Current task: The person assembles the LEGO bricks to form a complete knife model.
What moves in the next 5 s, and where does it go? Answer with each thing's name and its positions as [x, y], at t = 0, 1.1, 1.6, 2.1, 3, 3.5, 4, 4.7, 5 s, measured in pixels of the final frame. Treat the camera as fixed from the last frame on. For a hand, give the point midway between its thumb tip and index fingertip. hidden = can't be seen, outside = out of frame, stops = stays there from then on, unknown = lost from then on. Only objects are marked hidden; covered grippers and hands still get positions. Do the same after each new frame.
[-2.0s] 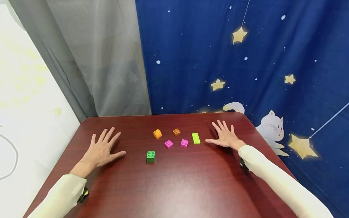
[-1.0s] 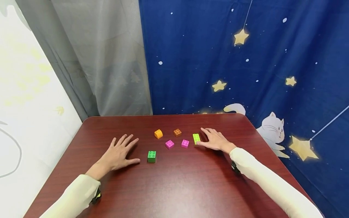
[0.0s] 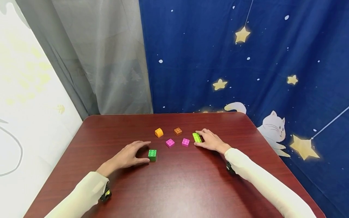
dark green square brick: [152, 156] [154, 153] [155, 152] [155, 150] [156, 150] [156, 152] stops
lime green long brick: [197, 138] [200, 138] [200, 135] [194, 135] [170, 142] [160, 145] [156, 147] stops
right hand: [192, 138] [195, 138] [195, 136] [188, 136] [166, 143] [155, 147] [152, 148] stops

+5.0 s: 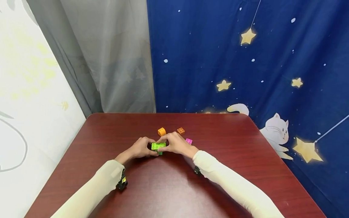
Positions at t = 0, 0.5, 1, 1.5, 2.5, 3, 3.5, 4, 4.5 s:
pink square brick: [189, 142] [189, 142] [189, 142] [189, 142] [189, 142] [189, 142] [185, 140] [179, 138] [168, 138]
right hand: [154, 148] [154, 147] [158, 148] [165, 145] [183, 142] [183, 143] [179, 141] [173, 139] [162, 140]

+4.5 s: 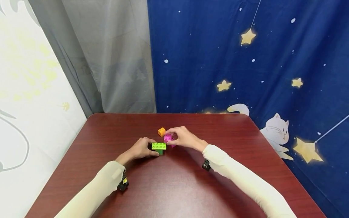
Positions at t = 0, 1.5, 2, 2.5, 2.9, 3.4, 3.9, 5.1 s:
pink square brick: [168, 138] [159, 144] stops
right hand: [162, 140] [153, 145] [154, 146] [153, 146] [159, 141] [171, 141] [168, 144] [166, 140]

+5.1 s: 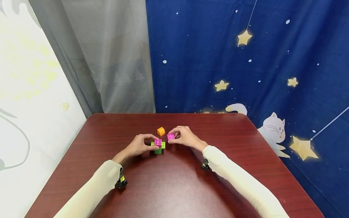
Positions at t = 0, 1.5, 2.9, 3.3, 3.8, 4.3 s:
pink square brick: [171, 137] [158, 139] stops
right hand: [165, 139] [152, 142] [153, 143] [161, 141] [174, 133] [177, 130]

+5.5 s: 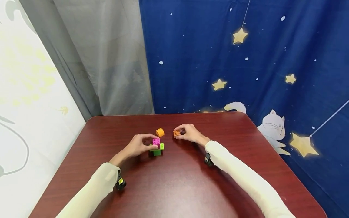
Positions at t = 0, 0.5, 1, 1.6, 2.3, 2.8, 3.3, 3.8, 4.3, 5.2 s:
brownish orange square brick: [177, 133] [172, 132] [168, 133] [161, 136] [157, 139] stops
right hand: [172, 134] [167, 134] [163, 134] [157, 137] [153, 140] [151, 141] [151, 142] [151, 142] [158, 137] [156, 132]

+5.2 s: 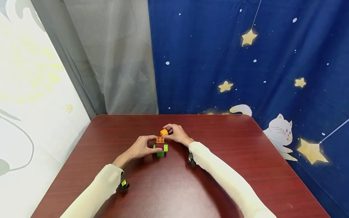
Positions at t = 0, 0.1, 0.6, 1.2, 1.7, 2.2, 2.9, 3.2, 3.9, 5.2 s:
yellow-orange curved brick: [164, 133] [164, 133] [167, 134] [173, 138] [174, 135] [170, 131] [163, 135] [161, 137] stops
right hand: [160, 133] [160, 133] [163, 134] [168, 138] [169, 135] [164, 131] [158, 136] [156, 138] stops

